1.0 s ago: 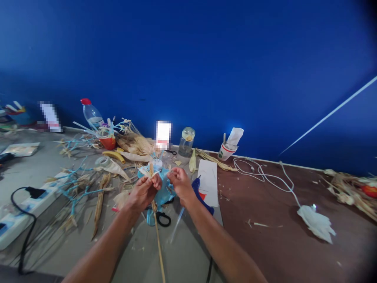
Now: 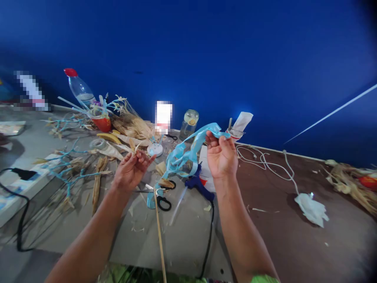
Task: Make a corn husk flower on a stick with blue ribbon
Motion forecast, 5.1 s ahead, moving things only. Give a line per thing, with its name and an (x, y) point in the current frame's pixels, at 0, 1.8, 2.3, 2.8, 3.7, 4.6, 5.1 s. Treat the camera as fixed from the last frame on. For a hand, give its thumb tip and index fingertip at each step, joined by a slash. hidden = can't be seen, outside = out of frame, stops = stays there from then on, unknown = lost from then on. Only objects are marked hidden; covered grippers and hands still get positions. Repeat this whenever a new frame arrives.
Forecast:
small corn husk flower: (134, 148) (136, 149) (140, 151) (141, 151) stops
light blue ribbon: (186, 156) hidden hidden (199, 161) (189, 158) (192, 124) (175, 137)
left hand: (139, 156)/(138, 158) (139, 156)/(138, 160) (143, 158)/(141, 160) (144, 158)/(144, 161) (147, 163)/(145, 167) stops

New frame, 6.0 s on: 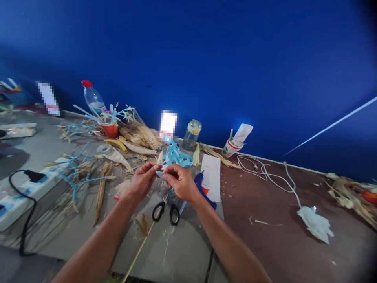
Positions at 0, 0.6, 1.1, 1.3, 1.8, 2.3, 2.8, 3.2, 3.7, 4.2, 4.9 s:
small corn husk flower: (160, 161) (165, 165) (166, 165) (162, 161) (156, 163) (160, 168) (159, 165) (163, 168) (164, 171) (164, 169) (165, 166)
left hand: (158, 167)/(158, 167) (165, 171)/(165, 170) (165, 171)/(165, 169) (163, 168)/(162, 171) (158, 169)/(157, 171) (161, 175)/(160, 177) (159, 173)/(158, 168) (162, 175)/(160, 174) (163, 175)/(163, 169) (164, 174)/(162, 169) (165, 172)/(163, 169)
right hand: (162, 175)/(164, 175) (166, 170)/(166, 171) (167, 171)/(166, 173) (172, 167)/(172, 164) (168, 177)/(169, 167) (171, 166)/(170, 172) (168, 168)/(168, 175) (168, 170)/(166, 175) (166, 172)/(163, 174) stops

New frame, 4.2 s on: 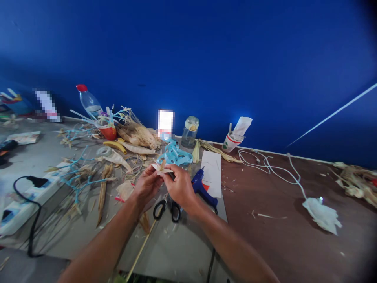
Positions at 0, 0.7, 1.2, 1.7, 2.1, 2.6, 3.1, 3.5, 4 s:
small corn husk flower: (161, 168) (162, 165) (160, 162) (160, 161) (161, 161) (161, 161) (159, 160) stops
light blue ribbon: (175, 154) (176, 154) (175, 155) (173, 162) (173, 163) (173, 163) (173, 163) (174, 157) (175, 157)
blue hot glue gun: (199, 186) (199, 186) (199, 186) (199, 186) (198, 189) (205, 186) (211, 171) (182, 183) (177, 185)
left hand: (162, 173)/(160, 168) (163, 171)/(161, 168) (161, 169)/(162, 170) (161, 168)/(161, 168) (162, 169)/(161, 169) (161, 168)/(160, 168) stops
right hand: (163, 173)/(160, 170) (164, 171)/(161, 171) (166, 167)/(164, 176) (188, 171)/(186, 168) (204, 200)/(207, 189) (212, 194)/(211, 180) (203, 179)/(197, 169) (180, 193)/(181, 187) (177, 196)/(180, 195)

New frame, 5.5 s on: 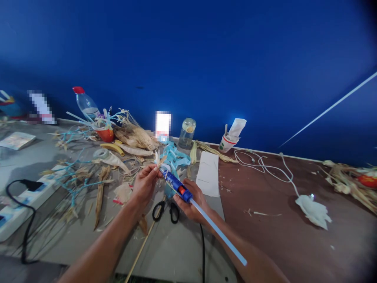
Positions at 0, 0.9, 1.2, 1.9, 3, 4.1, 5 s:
small corn husk flower: (159, 160) (159, 161) (159, 160) (159, 161) (159, 161) (167, 168) (170, 167)
blue hot glue gun: (177, 185) (178, 184) (178, 185) (178, 184) (199, 184) stops
left hand: (159, 168)/(159, 169) (159, 168)/(159, 168) (159, 168)/(159, 169) (159, 167)/(159, 169) (158, 169)/(158, 168) (165, 172)/(165, 173) (164, 172)/(167, 171)
right hand: (176, 194)/(178, 195) (177, 194)/(180, 195) (177, 194)/(180, 195) (177, 194)/(181, 198) (203, 192)/(207, 185) (169, 174)/(166, 175) (169, 171)/(168, 173)

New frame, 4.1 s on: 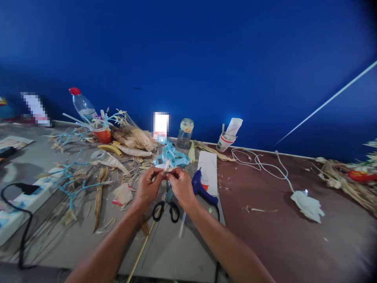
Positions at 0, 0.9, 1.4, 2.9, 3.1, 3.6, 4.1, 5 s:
small corn husk flower: (166, 168) (170, 166) (167, 168) (169, 168) (172, 166) (168, 169) (166, 170) (157, 166)
right hand: (168, 173)/(166, 175) (169, 170)/(167, 172) (166, 172)/(166, 174) (169, 171)/(167, 172) (170, 172)/(167, 172) (167, 174)/(164, 176) (168, 172)/(168, 175) (171, 172)/(171, 169)

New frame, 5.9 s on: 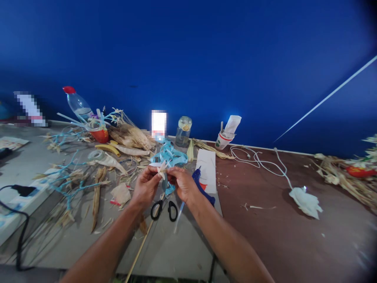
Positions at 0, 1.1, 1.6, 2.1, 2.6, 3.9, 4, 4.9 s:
small corn husk flower: (162, 171) (167, 175) (167, 174) (167, 174) (165, 174) (167, 178) (167, 179) (158, 169)
right hand: (167, 171)/(168, 172) (167, 169)/(170, 172) (171, 166)/(170, 168) (171, 169)/(171, 171) (169, 169)/(171, 171) (171, 168)/(174, 170) (174, 165)/(177, 169) (184, 156)/(188, 170)

